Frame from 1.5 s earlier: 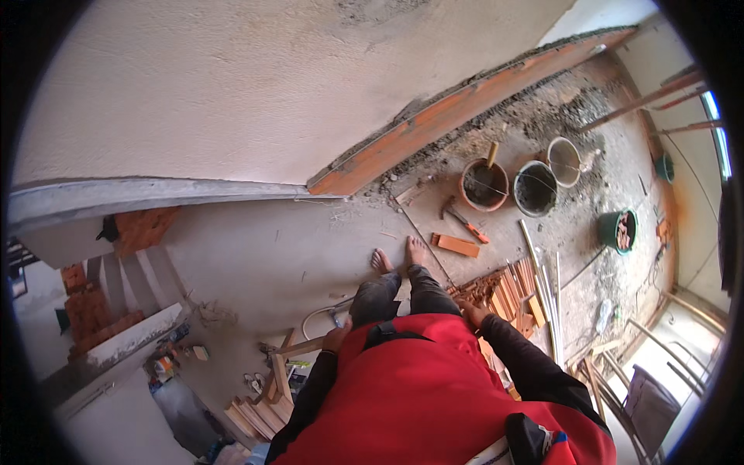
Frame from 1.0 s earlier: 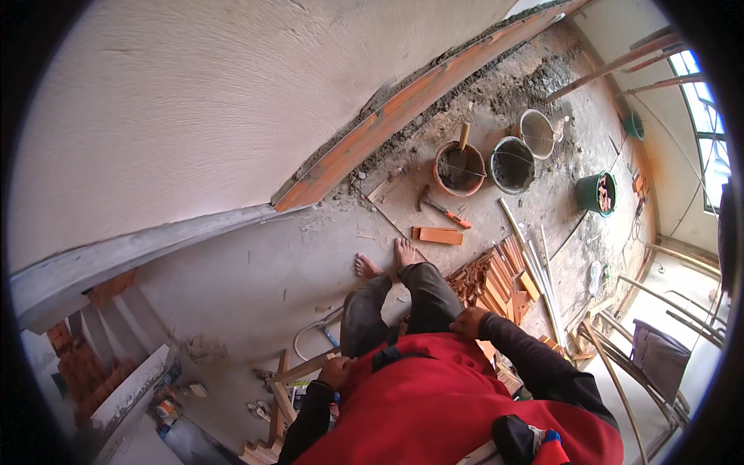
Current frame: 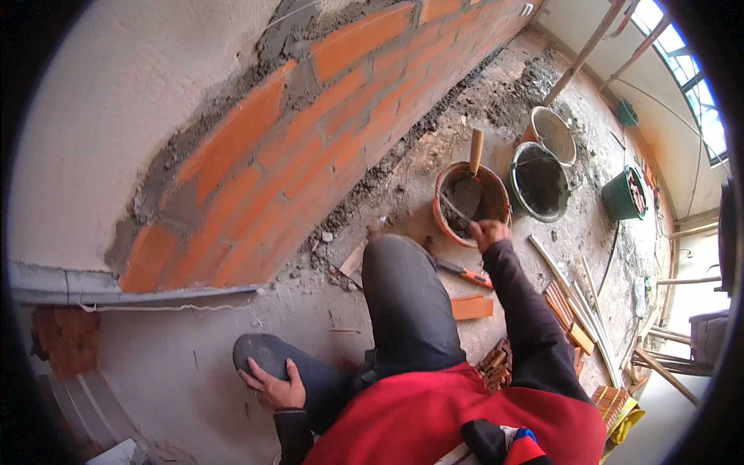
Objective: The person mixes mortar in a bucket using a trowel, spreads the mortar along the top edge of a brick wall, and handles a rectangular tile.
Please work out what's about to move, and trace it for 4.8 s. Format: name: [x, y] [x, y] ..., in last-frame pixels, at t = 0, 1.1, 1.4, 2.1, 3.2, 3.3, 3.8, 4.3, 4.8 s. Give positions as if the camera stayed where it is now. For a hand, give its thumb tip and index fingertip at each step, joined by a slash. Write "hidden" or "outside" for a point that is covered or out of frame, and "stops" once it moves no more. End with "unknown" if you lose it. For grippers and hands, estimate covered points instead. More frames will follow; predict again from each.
steel trowel with wooden handle: [473, 174] [480, 186] [482, 189] [474, 219] [476, 215] [477, 213] [441, 252] [422, 265] [421, 253]
orange mortar bucket: [471, 205] [456, 216] [456, 216] [456, 216] [433, 221] [435, 225] [430, 233] stops
left hand: [287, 365]/[247, 359] [288, 360]/[252, 351] [285, 361]/[251, 354] [320, 284]/[313, 276] [409, 204]/[406, 210] [412, 211]/[408, 218] [401, 222]/[401, 226] [395, 218]/[397, 220] [401, 221]/[410, 217]
right hand: [471, 225]/[477, 233] [495, 220]/[498, 208] [508, 203]/[512, 202] [494, 240]/[493, 233] [492, 249]/[496, 247] [488, 246]/[493, 245] [449, 280]/[451, 277] [432, 277]/[430, 278] [436, 259]/[436, 260]

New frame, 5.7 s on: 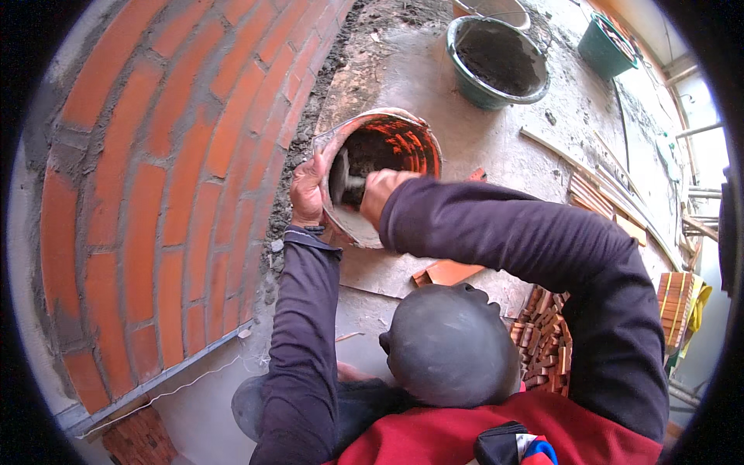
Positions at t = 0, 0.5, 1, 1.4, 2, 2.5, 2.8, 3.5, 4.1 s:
steel trowel with wooden handle: [346, 181] [352, 179] [397, 152] [406, 142] [409, 138] [407, 158] [418, 150] [417, 139] [438, 169]
left hand: [315, 148]/[344, 135] [311, 149]/[345, 139] [325, 152]/[353, 146] [324, 151]/[348, 142] [345, 142]/[368, 136] [339, 139]/[353, 167] [340, 149]/[344, 181] [350, 157]/[360, 169] [352, 153]/[371, 163]
right hand: [382, 211]/[387, 204] [389, 213]/[387, 206] [403, 181]/[413, 181] [422, 178]/[431, 181] [431, 169]/[435, 168] [431, 186]/[432, 179] [436, 181]/[444, 182] [423, 182]/[423, 177] [464, 196]/[459, 191]

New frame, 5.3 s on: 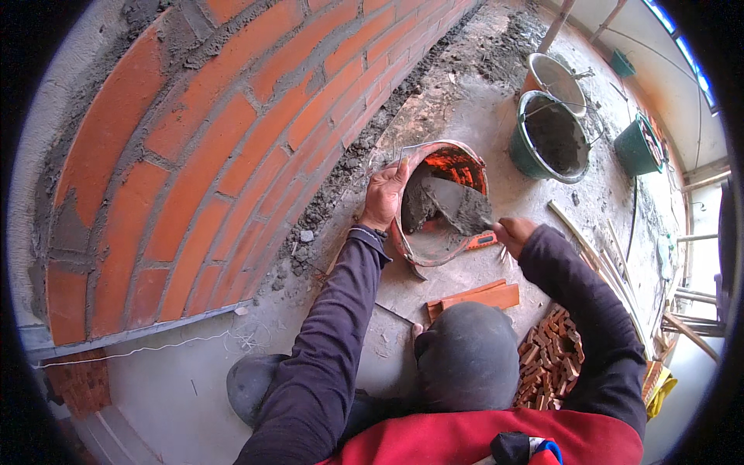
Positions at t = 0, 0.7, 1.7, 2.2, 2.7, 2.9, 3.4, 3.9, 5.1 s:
steel trowel with wooden handle: [463, 208] [460, 222] [454, 200] [448, 226] [445, 224] [461, 204] [427, 234] [458, 205] [429, 226]
left hand: [403, 162]/[419, 179] [434, 181]/[434, 180] [419, 167]/[434, 169] [405, 163]/[422, 180] [415, 164]/[415, 191] [405, 164]/[410, 190] [402, 166]/[419, 169] [416, 166]/[416, 192] [406, 163]/[420, 173]
right hand: [490, 229]/[494, 236] [443, 212]/[448, 208] [481, 216]/[485, 219] [460, 254]/[464, 248] [461, 242]/[473, 245] [489, 223]/[499, 224] [441, 248]/[452, 256] [476, 237]/[481, 234] [452, 250]/[460, 255]

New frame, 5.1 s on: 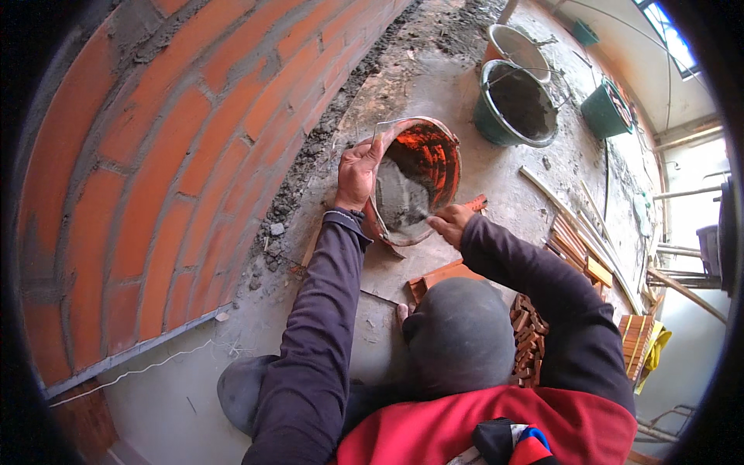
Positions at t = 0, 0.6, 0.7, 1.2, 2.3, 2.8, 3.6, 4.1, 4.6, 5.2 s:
steel trowel with wooden handle: [406, 202] [428, 198] [440, 173] [434, 188] [441, 191] [418, 212] [453, 127] [117, 215] [53, 232] [65, 223]
orange mortar bucket: [412, 181] [422, 184] [415, 184] [418, 179] [416, 180] [413, 183] [424, 159] [406, 165] stops
left hand: [376, 140]/[392, 149] [393, 137]/[395, 163] [389, 136]/[394, 163] [379, 134]/[384, 162] [388, 133]/[397, 156] [376, 135]/[391, 153] [355, 149]/[372, 148] [308, 264]/[312, 267] outside/[182, 463] outside/[186, 458]
right hand: [432, 224]/[440, 229] [446, 214]/[455, 213] [465, 201]/[476, 202] [445, 222]/[453, 223] [494, 192]/[491, 185] [457, 223]/[450, 212] [489, 190]/[501, 187] [191, 193]/[215, 140] [93, 219]/[123, 191] [115, 174]/[131, 147]

